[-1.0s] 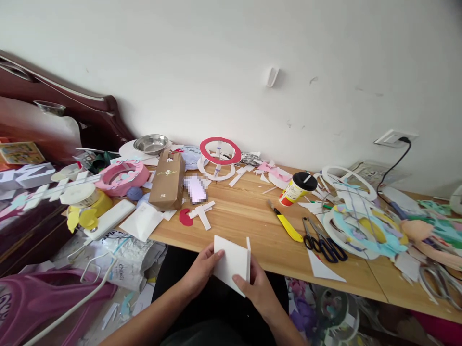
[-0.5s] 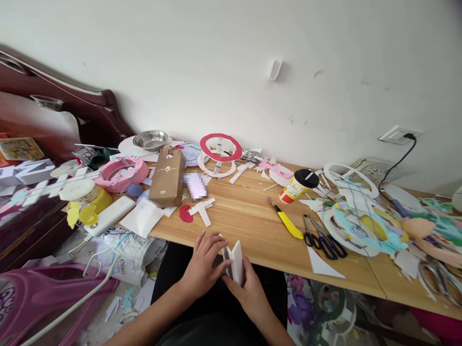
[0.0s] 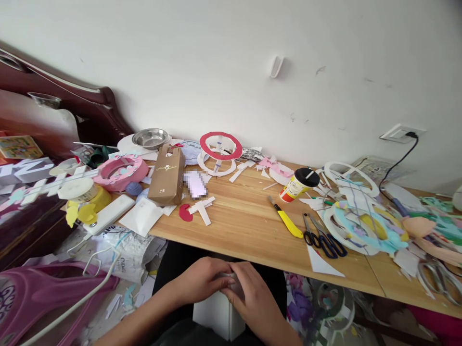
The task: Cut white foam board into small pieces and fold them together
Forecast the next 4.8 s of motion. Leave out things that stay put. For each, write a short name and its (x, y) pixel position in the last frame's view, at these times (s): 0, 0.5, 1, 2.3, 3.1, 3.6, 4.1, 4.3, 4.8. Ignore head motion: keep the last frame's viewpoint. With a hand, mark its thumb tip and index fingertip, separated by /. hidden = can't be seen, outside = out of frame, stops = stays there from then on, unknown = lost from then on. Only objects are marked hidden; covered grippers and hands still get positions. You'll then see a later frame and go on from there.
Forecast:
white foam board sheet: (215, 312) (210, 314) (226, 315) (228, 239) (232, 234) stops
yellow utility knife: (287, 220) (287, 220) (287, 220) (278, 220) (275, 256) (271, 254) stops
left hand: (234, 283)/(233, 284) (232, 282)/(227, 290) (225, 317)/(220, 326) (231, 247)/(233, 234) (221, 233)/(233, 231) (224, 234)/(230, 227) (226, 236)/(228, 233) stops
right hand: (225, 289)/(225, 269) (226, 286)/(228, 285) (229, 310)/(235, 326) (287, 233)/(285, 218) (271, 262)/(267, 252) (267, 261)/(261, 249) stops

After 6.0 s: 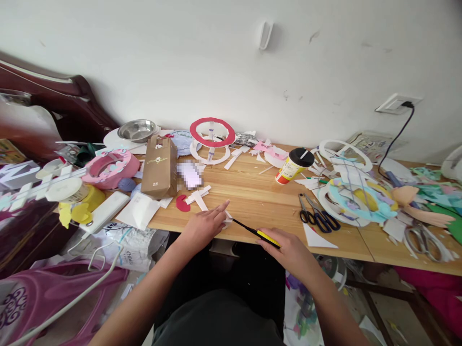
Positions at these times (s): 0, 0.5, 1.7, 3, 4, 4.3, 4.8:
white foam board sheet: (227, 220) (226, 220) (227, 219) (227, 219) (221, 218) (216, 230) (233, 215)
yellow utility knife: (263, 235) (262, 234) (261, 235) (251, 236) (265, 235) (255, 226) (302, 231)
narrow white foam strip: hidden hidden hidden hidden hidden (230, 221) (280, 216)
left hand: (222, 223)/(223, 222) (223, 223)/(223, 221) (220, 222)/(225, 220) (222, 223)/(225, 221) (219, 214)/(218, 211) (211, 217)/(210, 217) (226, 215)/(215, 196)
right hand: (261, 241)/(255, 232) (260, 240)/(254, 231) (261, 240)/(253, 230) (249, 241)/(244, 233) (258, 237)/(255, 228) (244, 231)/(242, 222) (293, 231)/(296, 225)

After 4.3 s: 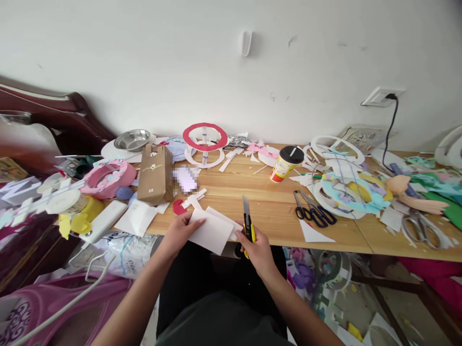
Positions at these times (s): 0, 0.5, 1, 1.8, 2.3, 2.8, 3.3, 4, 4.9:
white foam board sheet: (211, 232) (229, 216) (225, 217) (221, 199) stops
yellow utility knife: (248, 225) (296, 227) (243, 233) (232, 216) (230, 216) (229, 216) (232, 219) (232, 218) (228, 212)
narrow white foam strip: (226, 222) (276, 214) (280, 210) stops
left hand: (204, 219)/(205, 220) (221, 217)/(210, 199) (218, 236)/(223, 228) (225, 222)/(227, 209) (225, 222)/(226, 207) stops
right hand: (237, 231)/(237, 223) (287, 228)/(290, 222) (241, 238)/(243, 225) (231, 225)/(232, 211) (230, 224)/(230, 211) (230, 225)/(229, 213) (230, 224)/(232, 214) (234, 226)/(234, 214) (230, 225)/(228, 210)

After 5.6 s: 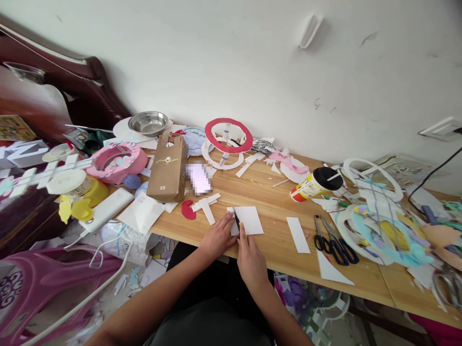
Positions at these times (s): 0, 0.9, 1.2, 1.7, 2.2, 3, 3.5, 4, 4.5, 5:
yellow utility knife: (238, 224) (238, 223) (248, 210) (250, 249) (250, 249) (250, 249) (250, 249) (250, 249) (249, 222) (246, 229)
right hand: (240, 242)/(241, 224) (239, 241)/(240, 224) (242, 217)/(239, 205) (216, 190)/(204, 184) (205, 188)/(206, 181) (206, 177)/(209, 180) (212, 184)/(208, 181) (206, 186)/(208, 180) (245, 224)/(252, 213) (247, 239)/(250, 228)

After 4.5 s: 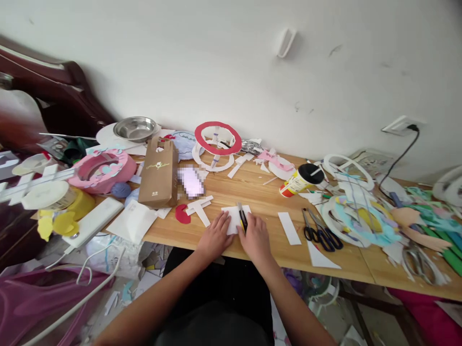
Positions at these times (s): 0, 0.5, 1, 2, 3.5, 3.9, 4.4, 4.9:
yellow utility knife: (244, 221) (242, 229) (236, 224) (235, 221) (234, 220) (235, 220) (241, 241) (268, 263)
right hand: (241, 224)/(246, 212) (243, 238)/(245, 227) (236, 232)/(238, 218) (237, 231)/(239, 217) (237, 232)/(237, 216) (240, 238)/(238, 220) (250, 260)/(246, 239) (267, 277)/(271, 252)

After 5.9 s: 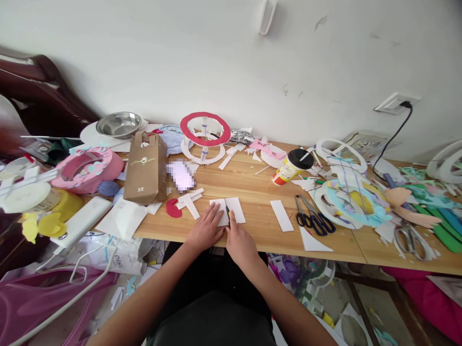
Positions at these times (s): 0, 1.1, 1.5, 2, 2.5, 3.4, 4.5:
yellow utility knife: (229, 214) (227, 211) (228, 213) (236, 245) (238, 215) (235, 213) (248, 279)
left hand: (223, 227)/(224, 212) (224, 227)/(225, 210) (225, 225)/(225, 211) (225, 225)/(226, 211) (233, 226)/(231, 213) stops
right hand: (228, 228)/(232, 211) (229, 229)/(230, 210) (231, 233)/(232, 213) (241, 273)/(240, 247) (239, 225)/(242, 209) (237, 226)/(239, 209) (254, 301)/(251, 270)

